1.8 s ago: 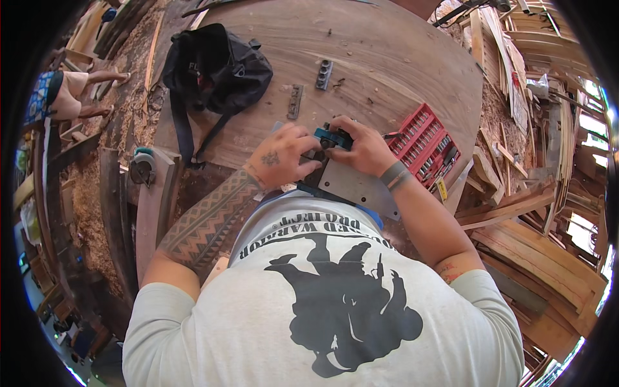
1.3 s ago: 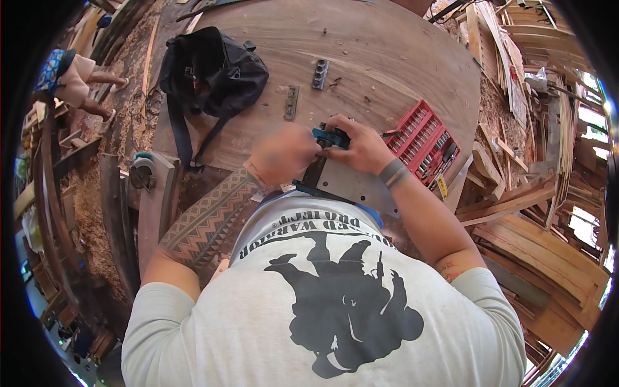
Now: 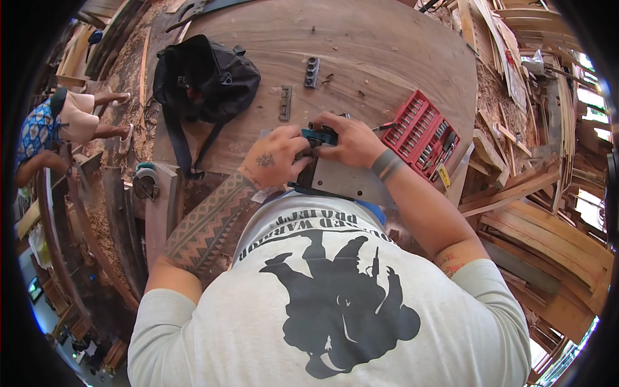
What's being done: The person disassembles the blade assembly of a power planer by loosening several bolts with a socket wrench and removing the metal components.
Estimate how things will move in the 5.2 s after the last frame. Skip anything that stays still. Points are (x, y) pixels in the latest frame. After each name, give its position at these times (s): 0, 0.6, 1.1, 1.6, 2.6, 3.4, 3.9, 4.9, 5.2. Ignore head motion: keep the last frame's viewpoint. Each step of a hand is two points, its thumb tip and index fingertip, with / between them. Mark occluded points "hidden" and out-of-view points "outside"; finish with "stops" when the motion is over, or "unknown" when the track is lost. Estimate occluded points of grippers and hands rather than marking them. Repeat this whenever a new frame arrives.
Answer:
left hand: (307, 162)/(304, 151) (307, 170)/(305, 147) (307, 179)/(314, 131) (307, 180)/(322, 126) (309, 182)/(325, 129) stops
right hand: (319, 152)/(317, 127) (320, 152)/(318, 126) (325, 154)/(322, 126) (329, 147)/(332, 121) (321, 165)/(322, 157) (324, 164)/(328, 157) (331, 164)/(337, 152) (325, 165)/(329, 155) (332, 158)/(346, 154)

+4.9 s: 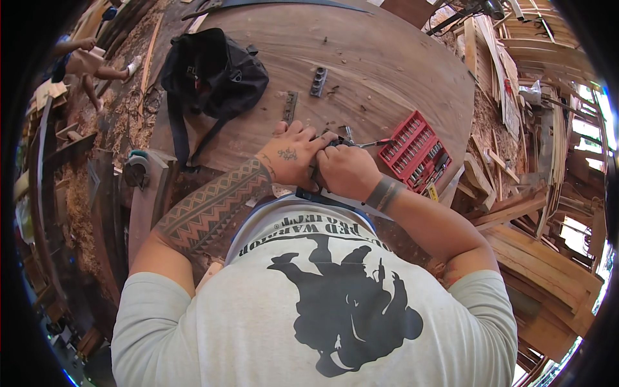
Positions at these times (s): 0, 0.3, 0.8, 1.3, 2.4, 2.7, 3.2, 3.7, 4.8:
teal power planer with silver base plate: (337, 184) (337, 183) (340, 180) (343, 177) (339, 169) stops
right hand: (323, 173)/(327, 164) (331, 167)/(344, 164) (326, 174)/(332, 170) (364, 111)/(370, 103) (326, 186)/(328, 176) (325, 183)/(328, 176) (322, 179)/(328, 174) (323, 187)/(328, 176) (336, 166)/(338, 160)

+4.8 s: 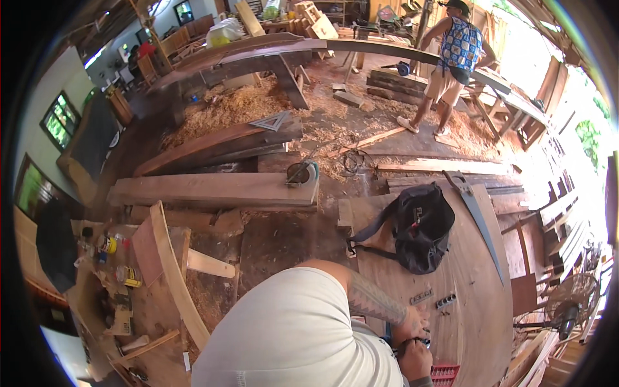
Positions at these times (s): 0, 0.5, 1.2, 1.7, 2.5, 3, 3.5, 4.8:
ratchet socket wrench with red and black handle: hidden hidden hidden hidden (446, 354) hidden hidden (404, 378)
right hand: (402, 348)/(406, 347) (410, 350)/(414, 351) (398, 352)/(401, 353) (398, 348)/(401, 352) (434, 354)/(439, 355) (412, 354)/(425, 344) (406, 361)/(416, 350) (400, 359)/(413, 357)

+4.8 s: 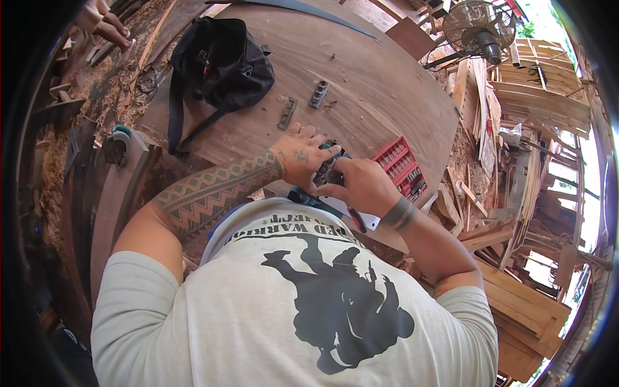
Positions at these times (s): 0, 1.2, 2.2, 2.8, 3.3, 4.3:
ratchet socket wrench with red and black handle: (352, 211) (337, 178) hidden hidden hidden (356, 129)
right hand: (326, 196)/(338, 179) (340, 178)/(330, 170) (332, 187)/(331, 173) (338, 190)/(337, 175) (344, 193)/(338, 173) (346, 181)/(335, 163)

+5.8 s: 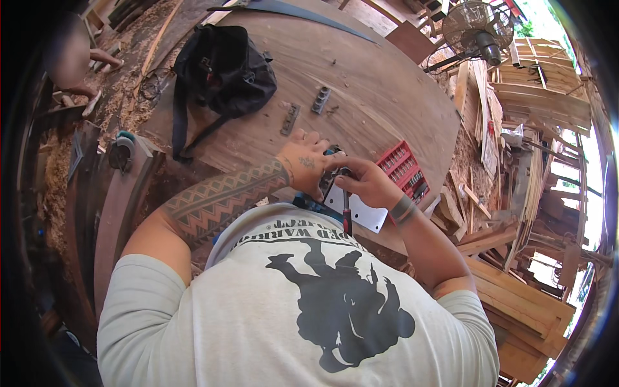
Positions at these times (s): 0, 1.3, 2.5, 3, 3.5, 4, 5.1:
ratchet socket wrench with red and black handle: (346, 205) (331, 137) (321, 192) (348, 135) (353, 202) (357, 180) (365, 218)
right hand: (336, 183)/(329, 167) (343, 175)/(333, 152) (340, 185)/(338, 165) (347, 174)/(350, 150) (343, 172)/(350, 162) (348, 180)/(352, 171) (346, 186)/(348, 197)

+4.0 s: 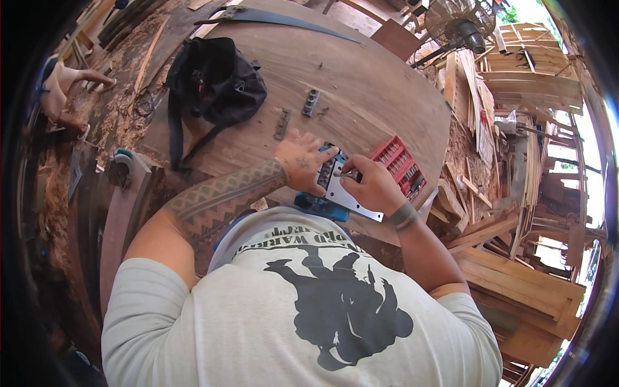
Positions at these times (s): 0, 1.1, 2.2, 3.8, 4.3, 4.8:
ratchet socket wrench with red and black handle: (352, 176) (363, 213) (351, 182) (355, 194) (360, 203) (337, 175)
right hand: (343, 177)/(347, 168) (342, 183)/(345, 195) (345, 196)/(347, 180) (365, 200)/(344, 187) (351, 180)/(343, 177) (338, 194)/(334, 186)

